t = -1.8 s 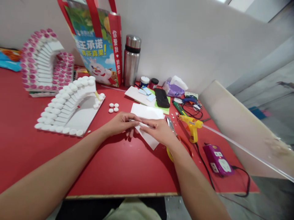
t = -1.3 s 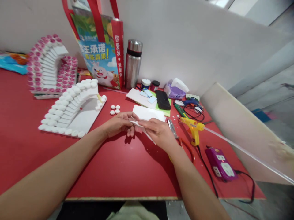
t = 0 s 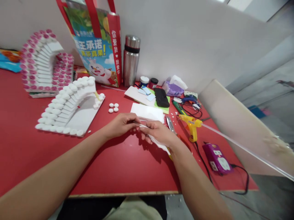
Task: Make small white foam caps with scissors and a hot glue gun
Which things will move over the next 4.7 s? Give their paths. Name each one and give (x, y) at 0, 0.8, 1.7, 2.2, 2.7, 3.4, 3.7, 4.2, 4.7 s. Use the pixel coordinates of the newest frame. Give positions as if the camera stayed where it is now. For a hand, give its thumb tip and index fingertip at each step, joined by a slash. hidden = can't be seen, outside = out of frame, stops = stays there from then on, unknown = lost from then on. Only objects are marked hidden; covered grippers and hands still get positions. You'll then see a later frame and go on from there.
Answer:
white tissue piece: (155, 140) (152, 139) (155, 144) (155, 143) (156, 144) (151, 138) (150, 137) (150, 137) (143, 136)
left hand: (140, 124)/(140, 126) (139, 123)/(143, 121) (138, 127)/(141, 127) (139, 119)/(137, 130) (139, 122)/(137, 127) (141, 121)/(138, 126) (134, 125)/(136, 124) (142, 119)/(144, 124) (136, 121)/(140, 114)
right hand: (138, 128)/(142, 134) (142, 122)/(144, 127) (141, 125)/(144, 130) (142, 124)/(138, 130) (140, 123)/(136, 125) (141, 120)/(145, 123) (136, 117)/(142, 122) (141, 117)/(144, 120) (140, 118)/(141, 121)

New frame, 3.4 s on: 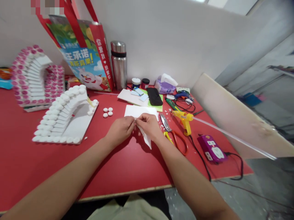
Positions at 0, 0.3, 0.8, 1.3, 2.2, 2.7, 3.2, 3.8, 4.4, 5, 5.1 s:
white tissue piece: (146, 136) (145, 136) (145, 136) (138, 136) (140, 135) (142, 136) (142, 133) (142, 136) stops
left hand: (135, 121)/(133, 127) (130, 126)/(132, 125) (135, 120)/(138, 124) (130, 122)/(134, 115) (132, 118)/(136, 119) (132, 116)/(135, 118) (132, 116)/(134, 118) (132, 118)/(136, 118) (135, 117)/(136, 117) (133, 117)/(136, 119) (134, 117)/(137, 119)
right hand: (134, 120)/(138, 123) (129, 118)/(135, 122) (134, 118)/(137, 120) (134, 119)/(135, 122) (136, 114)/(137, 121) (132, 119)/(132, 119) (131, 117)/(134, 119) (134, 118)/(135, 123) stops

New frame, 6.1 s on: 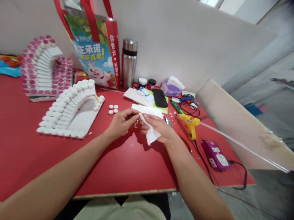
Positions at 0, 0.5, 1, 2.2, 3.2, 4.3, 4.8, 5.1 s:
white tissue piece: (151, 131) (149, 131) (147, 131) (148, 129) (140, 115) (148, 126) (142, 117) (142, 116)

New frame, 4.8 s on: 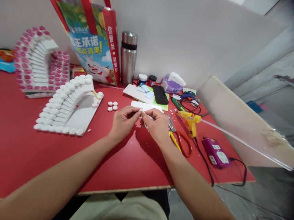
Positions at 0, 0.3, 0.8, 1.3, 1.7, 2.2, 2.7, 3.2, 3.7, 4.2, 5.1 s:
white tissue piece: (142, 114) (142, 113) (145, 123) (144, 119) (150, 121) (149, 122) (144, 115) (140, 112) (142, 111) (142, 113) (141, 114)
right hand: (141, 112)/(142, 116) (141, 112)/(140, 116) (140, 114)/(140, 118) (142, 113)/(142, 118) (154, 100)/(141, 112) (144, 111)/(141, 115) (140, 112)/(141, 119) (141, 115)/(140, 121) stops

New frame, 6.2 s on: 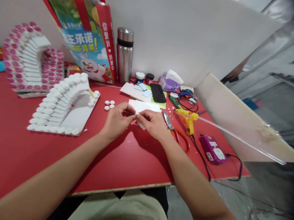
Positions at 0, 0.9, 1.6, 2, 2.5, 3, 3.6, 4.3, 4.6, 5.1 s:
white tissue piece: (140, 121) (143, 118) (139, 113) (138, 115) (142, 114) (140, 112) (142, 112) (142, 115) (138, 112) (137, 110)
left hand: (137, 114)/(136, 113) (138, 116)/(138, 112) (140, 115)/(138, 111) (139, 116)/(136, 114) (141, 115)/(143, 112) (141, 113)/(140, 110) (139, 113)/(142, 109) (140, 114)/(140, 111) (141, 114)/(141, 111) (141, 112)/(139, 110)
right hand: (136, 115)/(136, 120) (140, 111)/(137, 117) (139, 114)/(140, 118) (137, 117)/(137, 120) (138, 114)/(139, 117) (140, 113)/(141, 117) (140, 112)/(140, 116) (144, 105)/(137, 113) (140, 110)/(139, 115) (140, 111)/(139, 116)

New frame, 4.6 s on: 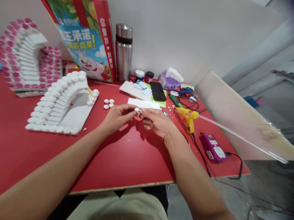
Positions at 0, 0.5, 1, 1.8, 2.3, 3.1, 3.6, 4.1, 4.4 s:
left hand: (141, 113)/(141, 110) (140, 111)/(139, 108) (139, 111)/(138, 109) (138, 112)/(141, 108) (141, 112)/(141, 113) (140, 114)/(138, 115) (138, 115)/(136, 114) (139, 116)/(137, 117) (139, 115)/(144, 113)
right hand: (140, 109)/(138, 114) (140, 110)/(139, 114) (140, 113)/(137, 117) (140, 112)/(138, 117) (141, 112)/(140, 116) (141, 114)/(137, 117) (140, 115)/(138, 118) (137, 113)/(141, 117) (140, 111)/(142, 114)

